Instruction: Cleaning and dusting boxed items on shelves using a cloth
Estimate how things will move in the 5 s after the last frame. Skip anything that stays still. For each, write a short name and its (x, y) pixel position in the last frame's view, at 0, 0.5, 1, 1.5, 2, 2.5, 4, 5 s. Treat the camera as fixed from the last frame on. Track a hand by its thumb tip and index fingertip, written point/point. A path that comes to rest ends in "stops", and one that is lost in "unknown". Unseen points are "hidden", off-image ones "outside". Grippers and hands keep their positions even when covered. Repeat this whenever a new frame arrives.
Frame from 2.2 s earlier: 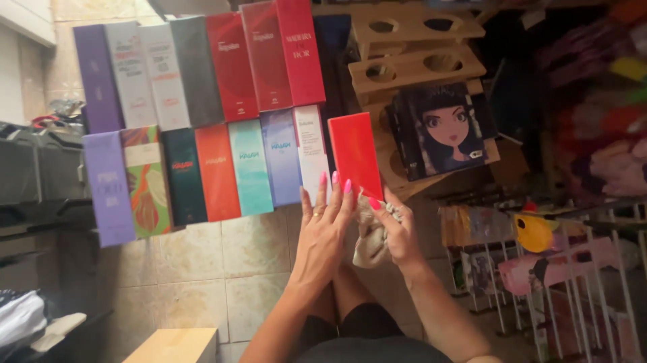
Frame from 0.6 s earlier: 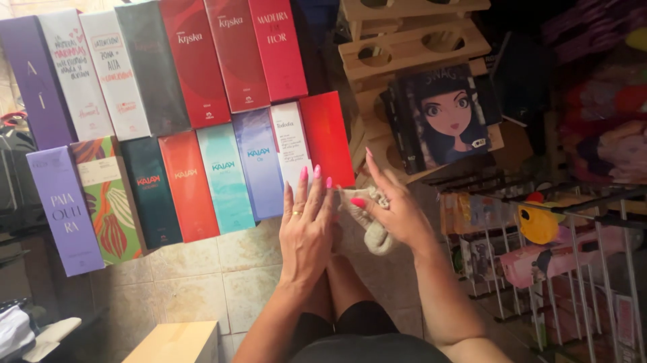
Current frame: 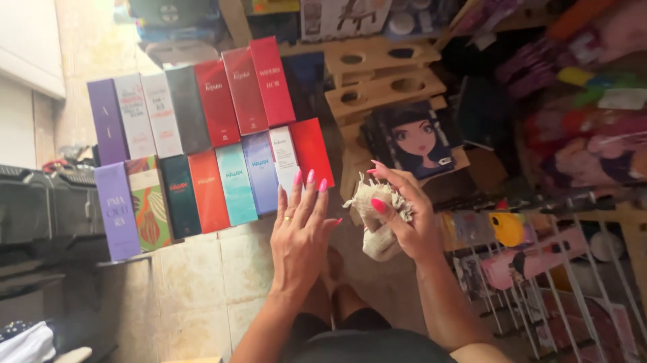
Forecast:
beige dusting cloth: (379, 217) (394, 271) outside outside outside outside outside outside
left hand: (342, 216)/(326, 183) (365, 281)/(351, 204) outside/(457, 324) outside outside outside outside outside
right hand: (371, 203)/(375, 168) (402, 249)/(405, 213) outside/(491, 340) outside outside outside outside outside

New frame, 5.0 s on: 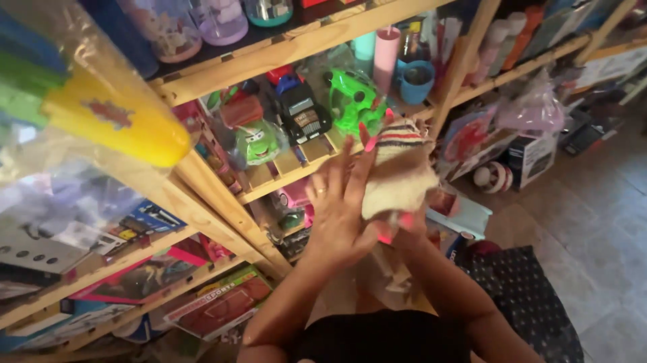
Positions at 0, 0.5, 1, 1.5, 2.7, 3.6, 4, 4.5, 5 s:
red carton (second): hidden outside outside outside (328, 79) outside (277, 27) (293, 58) (315, 44)
beige dusting cloth: (398, 171) (411, 72) (390, 40) (381, 22) outside (329, 5) (352, 67) outside (388, 57)
left hand: (395, 233)/(370, 149) (328, 30)/outside outside outside (322, 33)/(305, 20) (325, 46)/(292, 13) (306, 37)/(275, 13) (300, 65)/(286, 42) (320, 61)/(298, 34)
right hand: (419, 196)/(404, 133) (425, 75)/(417, 32) (401, 44)/(406, 10) (385, 26)/outside outside (310, 14)/outside (360, 67)/(345, 54) outside (395, 81)/(381, 57)

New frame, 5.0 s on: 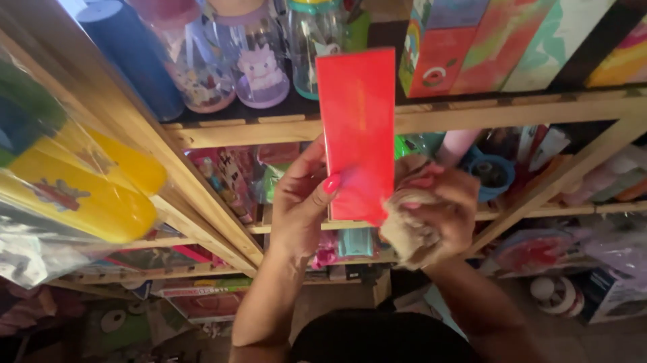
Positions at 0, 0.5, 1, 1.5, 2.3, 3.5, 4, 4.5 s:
red carton (second): (358, 136) (329, 152) (292, 168) (248, 182) outside outside outside outside
beige dusting cloth: (417, 217) (402, 248) (396, 220) (279, 239) outside outside hidden outside
left hand: (332, 185)/(326, 138) (296, 161)/(337, 132) (263, 193)/(292, 156) (256, 257)/(274, 210) outside/(123, 322) outside outside outside
right hand: (410, 257)/(410, 209) (374, 257)/(380, 227) (397, 256)/(382, 220) (274, 253)/(254, 218) outside outside unknown

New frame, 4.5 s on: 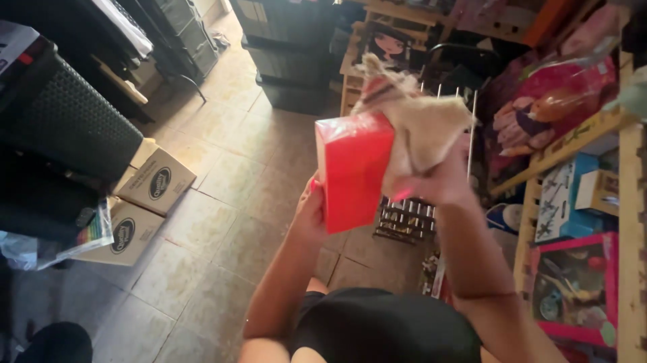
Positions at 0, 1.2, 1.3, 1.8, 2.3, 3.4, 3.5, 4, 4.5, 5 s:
red carton (second): (354, 171) outside outside outside outside outside outside outside stops
beige dusting cloth: (417, 123) outside outside outside outside (315, 8) (316, 9) outside outside outside
left hand: (317, 180)/(340, 164) outside outside outside outside (310, 6)/outside (311, 5)/outside outside outside outside
right hand: (386, 185)/(405, 120) (243, 10)/outside (256, 12)/outside outside outside (310, 15)/outside (309, 16)/outside outside outside outside

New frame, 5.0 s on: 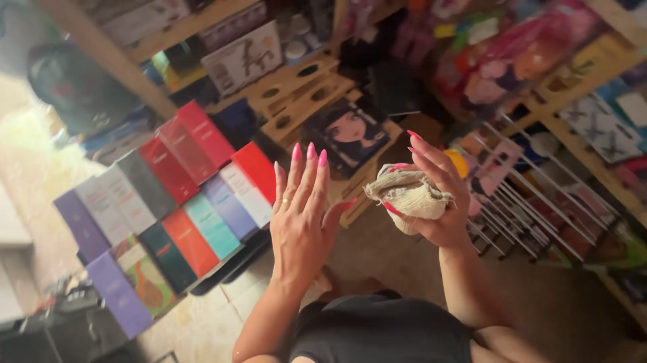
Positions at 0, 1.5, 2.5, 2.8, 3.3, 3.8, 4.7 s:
beige dusting cloth: (409, 194) outside outside outside outside outside outside
left hand: (353, 196)/(326, 154) outside outside outside outside outside unknown
right hand: (385, 207)/(411, 153) outside outside outside outside outside outside

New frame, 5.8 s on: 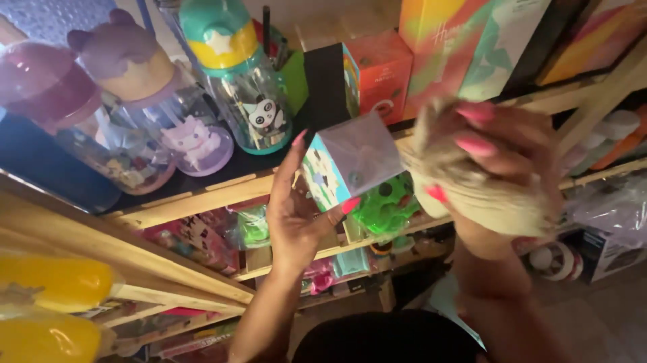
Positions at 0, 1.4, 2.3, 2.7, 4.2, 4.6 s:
beige dusting cloth: (475, 182) (340, 258) (403, 223) (377, 228) (409, 260) (510, 264)
light blue Natura box: (349, 163) (304, 166) (311, 181) (325, 195) (359, 210) (382, 243)
left hand: (350, 203)/(298, 144) (299, 220)/(280, 170) (280, 207)/(304, 189) (307, 225)/(318, 204) (366, 243)/(335, 210) (353, 248)/(348, 226)
right hand: (481, 176)/(457, 146) (329, 250)/(314, 235) (374, 236)/(366, 215) (346, 225)/(359, 220) (379, 253)/(389, 250) (491, 278)/(485, 262)

